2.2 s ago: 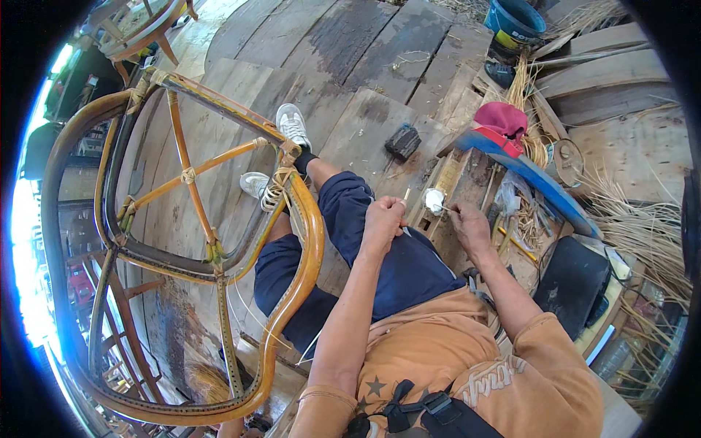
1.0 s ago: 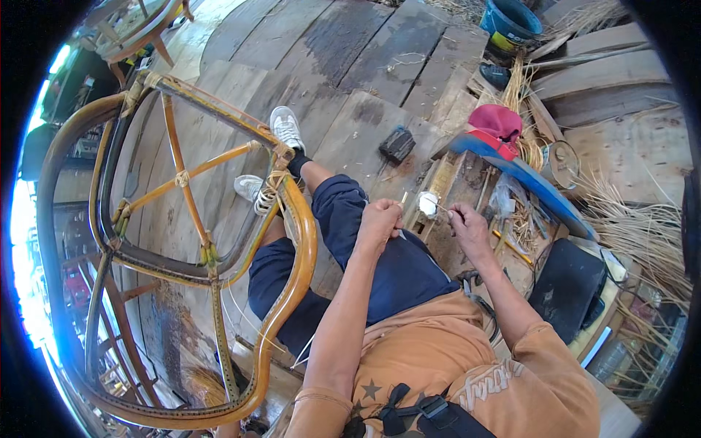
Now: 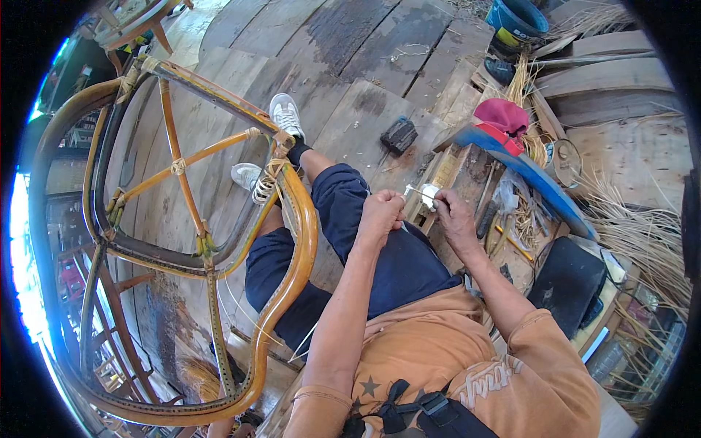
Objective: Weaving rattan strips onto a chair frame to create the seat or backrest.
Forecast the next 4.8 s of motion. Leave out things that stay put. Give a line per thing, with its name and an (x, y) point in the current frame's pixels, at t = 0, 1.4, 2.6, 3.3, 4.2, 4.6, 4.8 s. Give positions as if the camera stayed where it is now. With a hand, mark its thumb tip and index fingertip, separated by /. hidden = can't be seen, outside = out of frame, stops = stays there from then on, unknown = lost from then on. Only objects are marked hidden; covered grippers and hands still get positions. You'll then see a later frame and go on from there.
rattan chair frame: (173, 245) (173, 245) (173, 245) (179, 273) stops
thin glue applicator stick: (422, 194) (417, 197) (449, 207) stops
pale rattan weaving strip: (308, 337) (307, 337) (150, 400) (223, 328) (213, 364) (205, 363) (206, 361)
left hand: (403, 198)/(404, 201) (401, 199)/(401, 201) (157, 328)/(158, 326) (221, 263)/(223, 263) (211, 267)/(212, 267) stops
right hand: (438, 203)/(438, 199) (433, 207)/(433, 203) (473, 196)/(479, 182) (489, 205)/(491, 197) (484, 198)/(486, 191) (476, 200)/(479, 195) (475, 200)/(476, 195)

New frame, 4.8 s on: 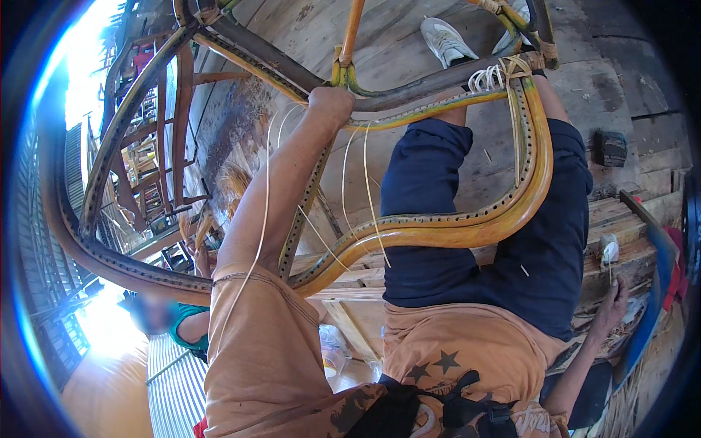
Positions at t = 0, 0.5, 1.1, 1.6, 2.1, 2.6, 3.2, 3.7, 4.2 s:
rattan chair frame: (298, 93) (305, 100) (325, 105) (337, 90) (327, 78) (335, 75) (336, 76) (336, 81) (339, 83)
pale rattan weaving strip: (265, 214) (258, 206) (251, 161) (293, 156) (324, 154) (335, 158) (336, 159) (332, 166) (341, 169)
left hand: (342, 108)/(340, 110) (346, 107)/(345, 110) (350, 115)/(345, 117) (335, 115)/(332, 108) (326, 104)/(323, 103) (334, 104)/(333, 106) (340, 107)/(331, 110) (321, 126)/(319, 121) (314, 135)/(310, 133)
right hand: (617, 282)/(619, 276) (617, 282)/(618, 277) (621, 297)/(621, 292) (599, 348)/(601, 345) (609, 337)/(611, 338) (606, 344)/(610, 340) (609, 334)/(611, 333) (611, 341)/(612, 339) (615, 345)/(614, 343)

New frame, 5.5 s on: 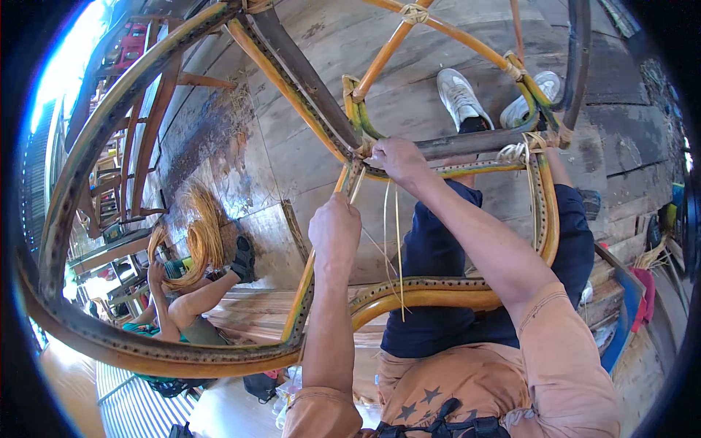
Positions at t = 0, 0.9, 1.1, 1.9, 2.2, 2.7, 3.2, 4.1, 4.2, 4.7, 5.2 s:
rattan chair frame: (323, 142) (340, 139) (337, 138) (351, 145) (393, 196) (366, 214) stops
pale rattan weaving strip: (355, 192) (354, 205) (355, 210) (358, 209) (321, 201) (336, 217) (354, 236) (310, 259) (324, 260) (320, 266) (319, 268)
black-handled scissors: hidden hidden hidden hidden hidden hidden hidden hidden hidden (567, 381) (522, 360)
left hand: (347, 206)/(344, 209) (349, 216)/(344, 220) (355, 229)/(346, 231) (348, 228)/(342, 228) (311, 235)/(304, 228) (314, 254)/(311, 263) (313, 317)/(304, 319) (290, 350)/(284, 352) (301, 345)/(293, 346) (301, 353)/(298, 357) (298, 354)/(294, 355)
right hand: (378, 152)/(378, 154) (368, 168)/(367, 167) (371, 166)/(371, 166) (390, 154)/(393, 149) (617, 228)/(616, 214) (546, 376)/(550, 369) (562, 348)/(560, 342) (546, 367)/(549, 357) (542, 374)/(544, 364) (557, 379)/(560, 368) (514, 363)/(514, 353)

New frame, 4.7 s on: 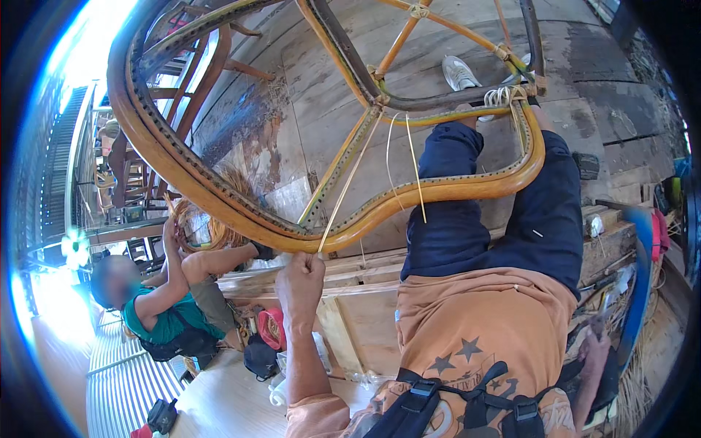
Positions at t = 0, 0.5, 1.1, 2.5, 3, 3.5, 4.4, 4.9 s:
pale rattan weaving strip: (347, 184) (345, 186) (346, 186) (394, 180) stops
black-handled scissors: (598, 328) (543, 241) (347, 255) (560, 341) stops
long tan rattan strip: hidden hidden hidden hidden (668, 252) (651, 300) (513, 214) (500, 226)
left hand: (318, 256)/(314, 266) (314, 257)/(310, 263) (315, 253)/(318, 262) (539, 248)/(536, 249) (516, 256)/(510, 263) (554, 256)/(552, 258) (350, 307)/(346, 313) (364, 308)/(361, 301)
right hand: (587, 331)/(587, 320) (537, 261)/(536, 259) (350, 268)/(369, 268) (650, 300)/(649, 298) (651, 279)/(649, 280) (651, 298)/(649, 299) (576, 163)/(574, 166) (574, 167)/(570, 169)

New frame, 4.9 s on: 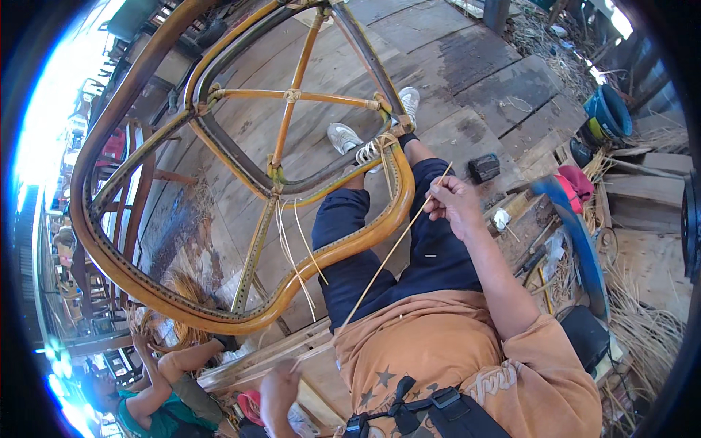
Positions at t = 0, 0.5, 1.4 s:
long tan rattan strip: (381, 266) (488, 279) (406, 257)
left hand: (300, 367)/(298, 362) (434, 283)/(433, 299) (392, 288)/(388, 285)
right hand: (439, 184)/(437, 187) (538, 237)/(534, 234) (466, 276)/(460, 272)

